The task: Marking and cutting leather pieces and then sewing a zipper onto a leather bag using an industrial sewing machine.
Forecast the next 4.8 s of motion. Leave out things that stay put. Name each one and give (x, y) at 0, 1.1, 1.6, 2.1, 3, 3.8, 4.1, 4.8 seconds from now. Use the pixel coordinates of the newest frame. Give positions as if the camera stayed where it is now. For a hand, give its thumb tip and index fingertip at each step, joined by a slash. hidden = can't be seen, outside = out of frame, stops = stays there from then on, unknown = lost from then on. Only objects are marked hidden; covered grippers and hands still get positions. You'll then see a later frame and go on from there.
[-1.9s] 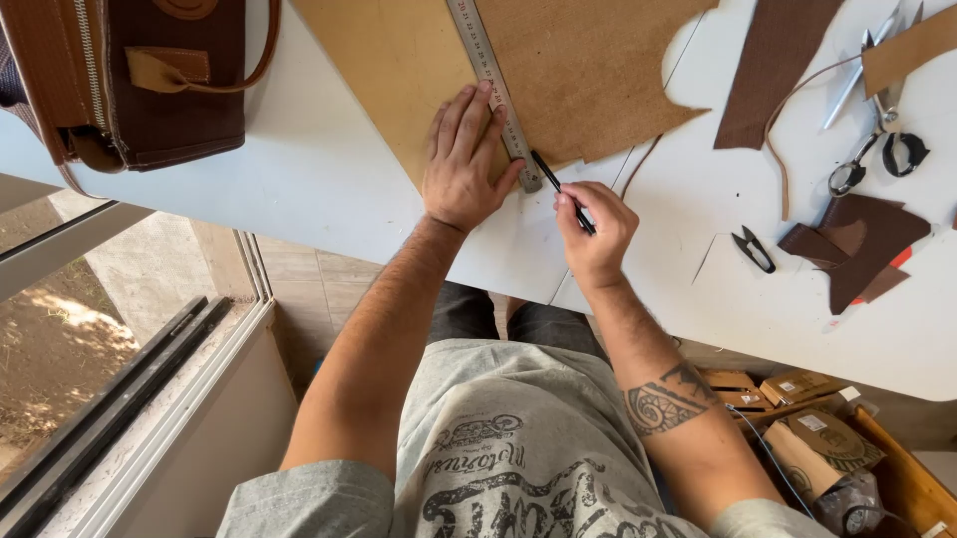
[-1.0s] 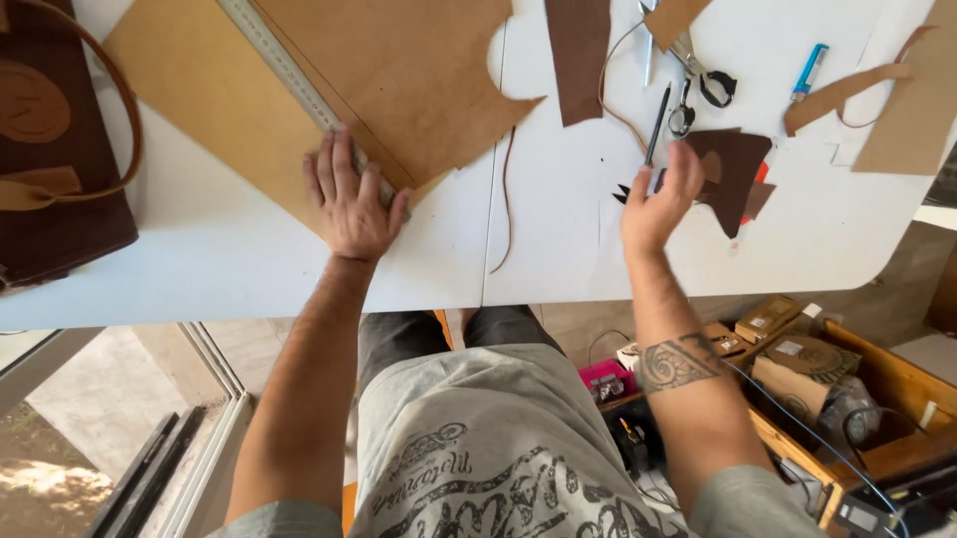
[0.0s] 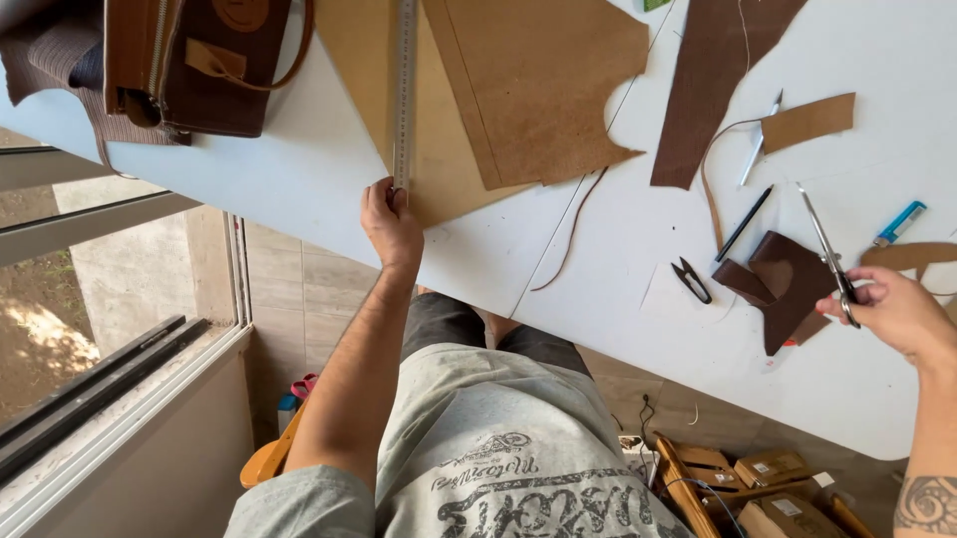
steel ruler: (405, 90) (402, 180) stops
large metal scissors: (831, 262) (547, 269) (547, 278) (549, 271) (511, 205) (514, 208) (514, 210) (509, 198)
large tan leather piece: (535, 87) (517, 98) (503, 94) (522, 110) (513, 115) stops
left hand: (396, 198)/(396, 183) (486, 170)/(482, 174) (474, 163)/(479, 149) (499, 180)/(472, 136) (496, 168)/(483, 147) stops
right hand: (817, 306)/(848, 277) (546, 305)/(546, 301) (545, 308)/(545, 297) (544, 305)/(543, 293) (511, 246)/(513, 239) (516, 245)/(516, 244) (519, 249)/(518, 246) (511, 238)/(514, 231)

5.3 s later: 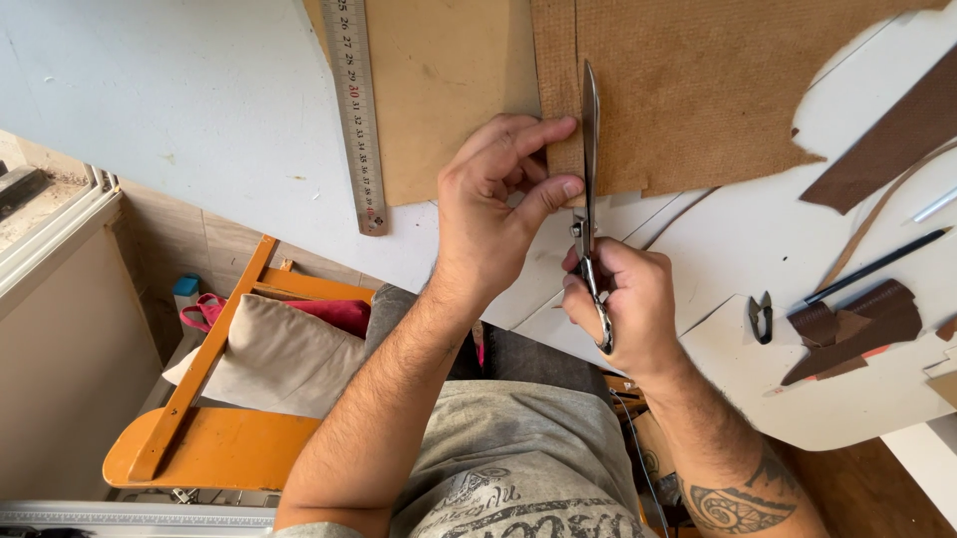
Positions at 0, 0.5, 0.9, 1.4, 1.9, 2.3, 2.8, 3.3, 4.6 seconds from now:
large metal scissors: (585, 229) (586, 233) (589, 217) (587, 218) (588, 217) (583, 193) (580, 188) (580, 196) (568, 168)
large tan leather piece: (673, 90) (677, 77) (678, 70) (677, 58) (678, 50) (671, 37) (669, 31) outside outside
tan leather strip: hidden (566, 125) (565, 127) (560, 126) (554, 131) (550, 131) (549, 134) (539, 103) (527, 92)
left hand: (582, 176)/(563, 117) (560, 99)/(546, 129) (559, 104)/(547, 136) (548, 109)/(546, 129) (526, 88)/(539, 122) (529, 93)/(539, 124) (527, 93)/(535, 128) (520, 27)/(497, 85) (502, 12)/(510, 60)
right hand: (570, 280)/(566, 271) (565, 284)/(564, 278) (568, 258)/(566, 249) (564, 263)/(565, 262) (555, 270)/(577, 274) (544, 252)/(570, 248) (554, 246)/(567, 247) (550, 254)/(571, 257) (546, 225)/(575, 243)

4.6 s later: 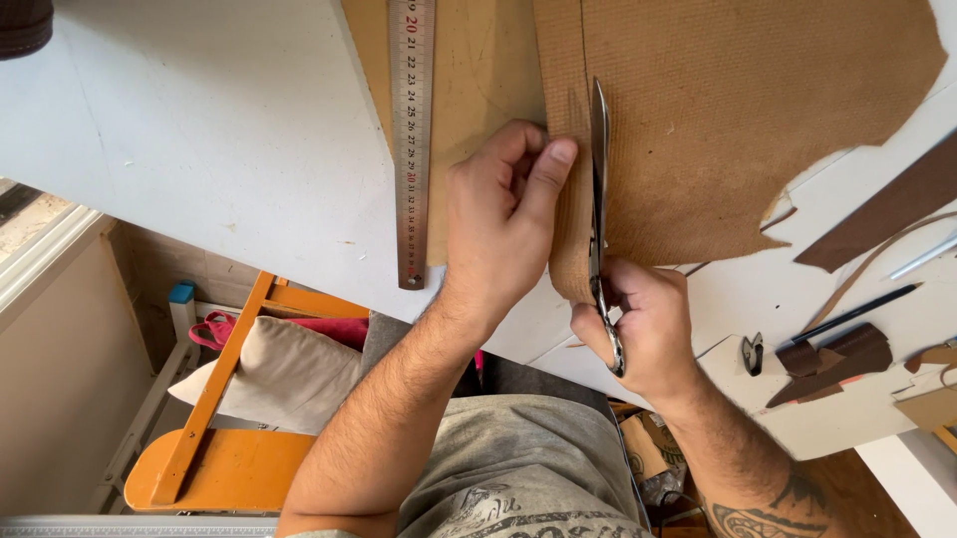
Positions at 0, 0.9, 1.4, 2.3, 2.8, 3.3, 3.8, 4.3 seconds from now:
large metal scissors: (597, 247) (595, 220) (591, 233) (587, 208) (589, 216) (587, 247) (587, 243) (581, 252)
large tan leather piece: (710, 112) (712, 94) (719, 80) (698, 77) (701, 61) (684, 88) (673, 88) (668, 84)
tan leather strip: (574, 202) (569, 195) (571, 181) (553, 181) (552, 184) (555, 212) (546, 211) (541, 209)
left hand: (556, 137)/(560, 172) (556, 138)/(557, 173) (552, 80)/(543, 118) (540, 93)/(533, 140) (539, 91)/(536, 142) (530, 125)/(522, 183) (525, 127)/(518, 185) (509, 88)/(511, 150)
right hand: (576, 295)/(602, 314) (557, 297)/(584, 277) (560, 286)/(592, 291) (564, 259)/(572, 252) (580, 273)/(584, 267) (578, 300)/(587, 289) (587, 301)/(596, 293) (559, 298)/(585, 302)

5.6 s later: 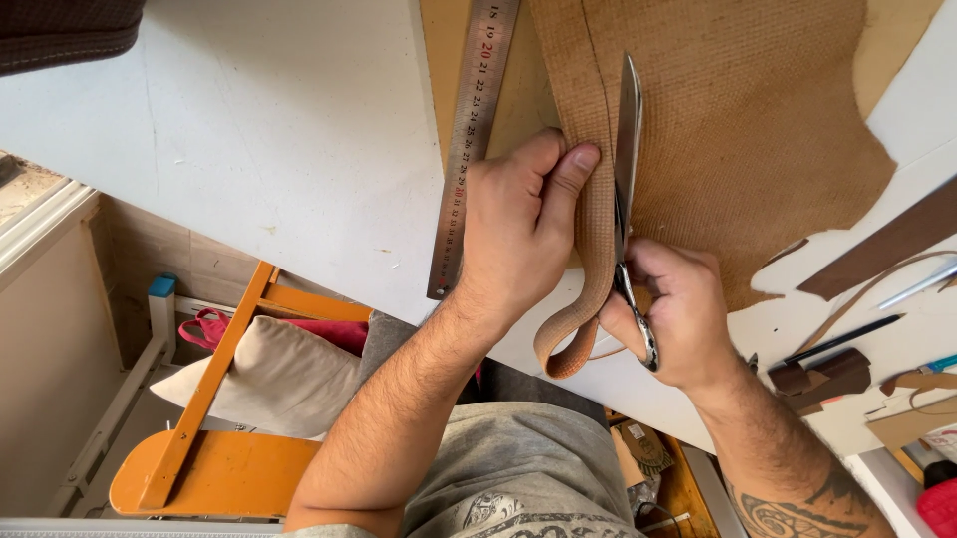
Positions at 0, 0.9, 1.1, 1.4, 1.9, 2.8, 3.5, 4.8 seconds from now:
large metal scissors: (622, 247) (617, 249) (618, 242) (613, 225) stops
tan leather strip: (597, 232) (589, 210) (591, 204) (591, 199) (588, 200) (594, 194) (591, 198) (591, 190)
left hand: (581, 143)/(571, 195) (560, 106)/(568, 160) (566, 110)/(568, 161) (566, 116)/(567, 165) (563, 118)/(565, 168) (570, 116)/(546, 173) (567, 121)/(541, 185) (558, 101)/(537, 168)
right hand: (592, 288)/(625, 296) (594, 303)/(601, 294) (590, 295)/(603, 284) (583, 276)/(595, 262) (597, 280)/(600, 273) (595, 282)/(599, 266) (601, 288)/(600, 283) (606, 279)/(605, 273)

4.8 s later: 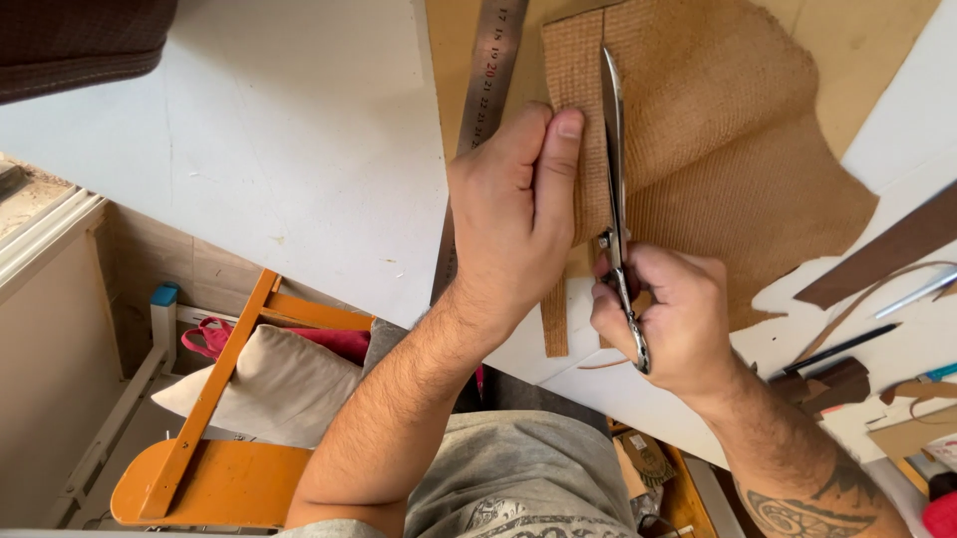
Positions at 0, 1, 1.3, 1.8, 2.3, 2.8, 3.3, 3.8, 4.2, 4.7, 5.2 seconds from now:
large metal scissors: (615, 239) (620, 226) (621, 227) (620, 229) (624, 229) (637, 226) (794, 134) (768, 163) stops
large tan leather piece: (718, 157) (734, 162) (729, 163) (736, 183) (740, 187) (741, 265) stops
tan leather strip: (592, 202) (600, 190) (599, 191) (614, 180) (604, 203) (607, 202) (539, 352) outside outside outside outside
left hand: (561, 118)/(541, 181) (581, 112)/(554, 177) (582, 116)/(555, 181) (596, 110)/(585, 149) (590, 132)/(572, 179) (587, 137)/(580, 175) (462, 288)/(480, 304) outside outside outside unknown
right hand: (606, 288)/(606, 282) (603, 274)/(609, 265) (607, 274)/(602, 266) (593, 280)/(600, 262) (603, 271)/(643, 281) (609, 275)/(615, 271) (696, 216)/(840, 120) outside outside outside unknown

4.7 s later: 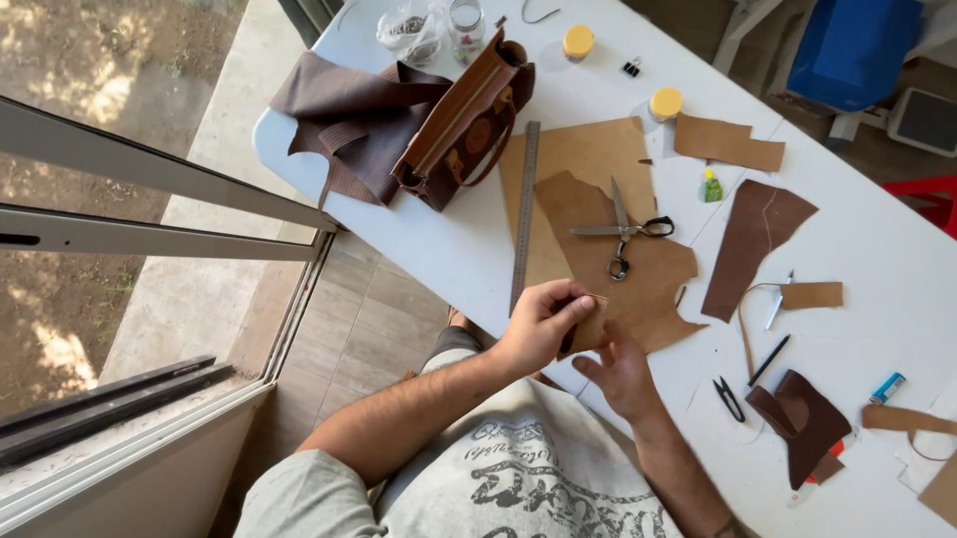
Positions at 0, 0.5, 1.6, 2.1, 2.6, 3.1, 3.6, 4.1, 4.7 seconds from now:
tan leather strip: (588, 326) (548, 273) (630, 330) (678, 368) (631, 329) (630, 318) (701, 329) stops
brown leather handbag: (467, 123) (467, 123) (516, 186) (574, 301) (573, 295) (571, 297) (598, 276) (631, 306) (630, 301)
left hand: (591, 299)/(593, 303) (564, 243)/(568, 252) (521, 187)/(508, 197) (614, 337)/(601, 344) (589, 305)/(587, 288) (527, 250)/(517, 243) (618, 291)/(619, 276) (678, 328)/(681, 315) (686, 328)/(694, 312)
right hand: (561, 361)/(575, 333) (524, 277)/(531, 294) (623, 342)/(617, 342) (669, 386)/(670, 378) (623, 359)/(635, 337) (623, 344)/(639, 328) (706, 341)/(693, 355) (702, 335)/(705, 323) (702, 339)/(699, 329)

